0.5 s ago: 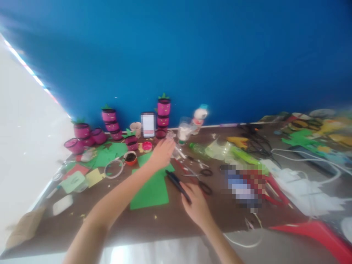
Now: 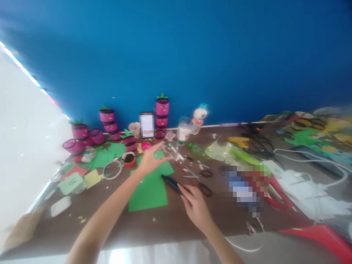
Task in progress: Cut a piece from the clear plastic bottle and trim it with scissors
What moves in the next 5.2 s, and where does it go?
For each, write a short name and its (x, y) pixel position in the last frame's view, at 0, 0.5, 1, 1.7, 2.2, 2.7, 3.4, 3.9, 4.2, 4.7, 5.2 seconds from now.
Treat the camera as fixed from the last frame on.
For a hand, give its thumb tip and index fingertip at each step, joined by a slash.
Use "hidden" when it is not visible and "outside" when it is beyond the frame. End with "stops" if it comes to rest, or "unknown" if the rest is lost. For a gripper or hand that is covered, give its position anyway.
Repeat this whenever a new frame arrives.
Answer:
clear plastic bottle section: (170, 152) (155, 159) (153, 161) (154, 163) (154, 158) (153, 156) (151, 157) (154, 158) (156, 160) (157, 162) (158, 163)
black-handled scissors: (200, 179) (200, 179) (200, 179) (202, 179) (195, 167) (169, 167) (164, 171) (163, 174) (163, 174) stops
black utility knife: (173, 185) (196, 171) (197, 159) (194, 157) stops
left hand: (168, 158)/(164, 141) (148, 159)/(150, 153) (144, 156)/(155, 154) (145, 156)/(154, 155) (150, 163)/(148, 153) (152, 164)/(144, 152) (148, 160)/(141, 148) (147, 159)/(150, 155) (148, 159)/(152, 156) (150, 158)/(151, 159) (150, 157)/(151, 160)
right hand: (185, 195)/(178, 185) (202, 176)/(199, 169) (203, 162)/(201, 158) (205, 183)/(205, 177) (196, 175)/(199, 172) (172, 168)/(173, 174) (166, 174)/(173, 177) (165, 181)/(169, 180) unknown

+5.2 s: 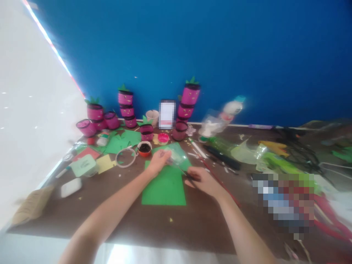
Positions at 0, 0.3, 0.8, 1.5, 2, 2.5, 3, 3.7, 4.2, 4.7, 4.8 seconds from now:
clear plastic bottle section: (176, 158) (176, 157) (174, 155) (174, 154) (175, 154) (174, 154) (171, 150) (170, 147) stops
black-handled scissors: (185, 173) (185, 172) (186, 172) (186, 171) (187, 172) (187, 172) (193, 168) (190, 167) stops
left hand: (171, 150)/(168, 154) (170, 150)/(168, 153) (169, 149)/(168, 151) (168, 150)/(167, 150) (168, 148)/(167, 151) (167, 148)/(166, 151) (163, 145)/(164, 149) stops
right hand: (184, 181)/(192, 181) (184, 181)/(194, 180) (185, 179)/(197, 180) (185, 180)/(194, 180) (186, 180)/(194, 182) (188, 179)/(194, 182) (191, 173)/(200, 179) (191, 170)/(197, 180) (183, 173)/(192, 176) (186, 173)/(193, 173) (187, 173)/(194, 173)

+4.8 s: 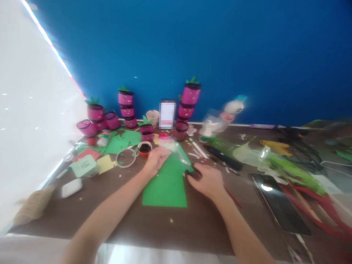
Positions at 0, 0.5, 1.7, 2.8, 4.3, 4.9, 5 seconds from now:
left hand: (164, 148)/(164, 147) (165, 147)/(163, 147) (166, 149)/(162, 149) (167, 150)/(162, 148) (163, 145)/(164, 147) (167, 149)/(166, 153) (166, 150)/(163, 155)
right hand: (187, 174)/(195, 173) (187, 173)/(198, 178) (187, 171)/(199, 176) (187, 174)/(201, 179) (191, 176)/(198, 178) (189, 178)/(200, 182) (188, 178)/(199, 183)

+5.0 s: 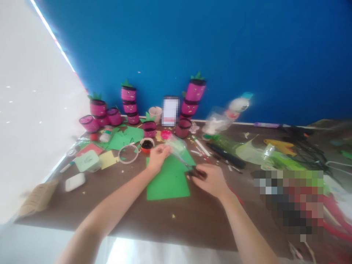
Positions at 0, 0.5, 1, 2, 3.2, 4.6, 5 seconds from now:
left hand: (169, 146)/(166, 152) (169, 146)/(163, 153) (167, 145)/(167, 149) (169, 147)/(166, 156) (173, 150)/(171, 152) (175, 152)/(172, 155) (168, 146)/(172, 152)
right hand: (191, 175)/(202, 180) (186, 174)/(198, 179) (187, 176)/(197, 179) (184, 172)/(195, 179) (190, 170)/(192, 172) (187, 171)/(197, 176) (191, 173)/(201, 176)

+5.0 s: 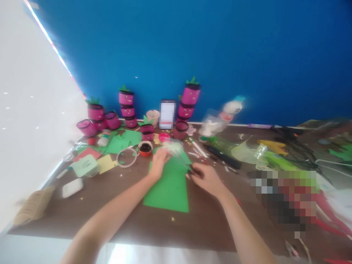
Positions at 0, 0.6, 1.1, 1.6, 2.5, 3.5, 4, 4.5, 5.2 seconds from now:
clear plastic bottle section: (173, 148) (173, 151) (176, 154) (177, 154) (177, 154) (175, 152) (175, 151) (168, 146) (169, 145)
right hand: (189, 175)/(198, 177) (196, 173)/(203, 178) (192, 172)/(196, 181) (190, 175)/(194, 181) (189, 175)/(199, 182) (189, 178)/(202, 184) (193, 173)/(200, 183) (196, 168)/(203, 178) (189, 171)/(200, 175)

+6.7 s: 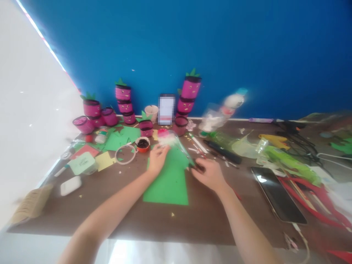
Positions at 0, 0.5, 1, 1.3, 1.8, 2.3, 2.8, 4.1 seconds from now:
left hand: (168, 147)/(171, 148) (169, 147)/(170, 150) (167, 146)/(170, 148) (166, 145)/(170, 148) (167, 146)/(170, 148) (166, 146)/(168, 149) (167, 146)/(167, 151) (170, 150)/(164, 153)
right hand: (192, 167)/(203, 172) (189, 168)/(201, 173) (190, 169)/(202, 175) (189, 169)/(201, 174) (191, 168)/(202, 174) (194, 170)/(206, 175) (192, 172)/(205, 176) (186, 170)/(197, 176)

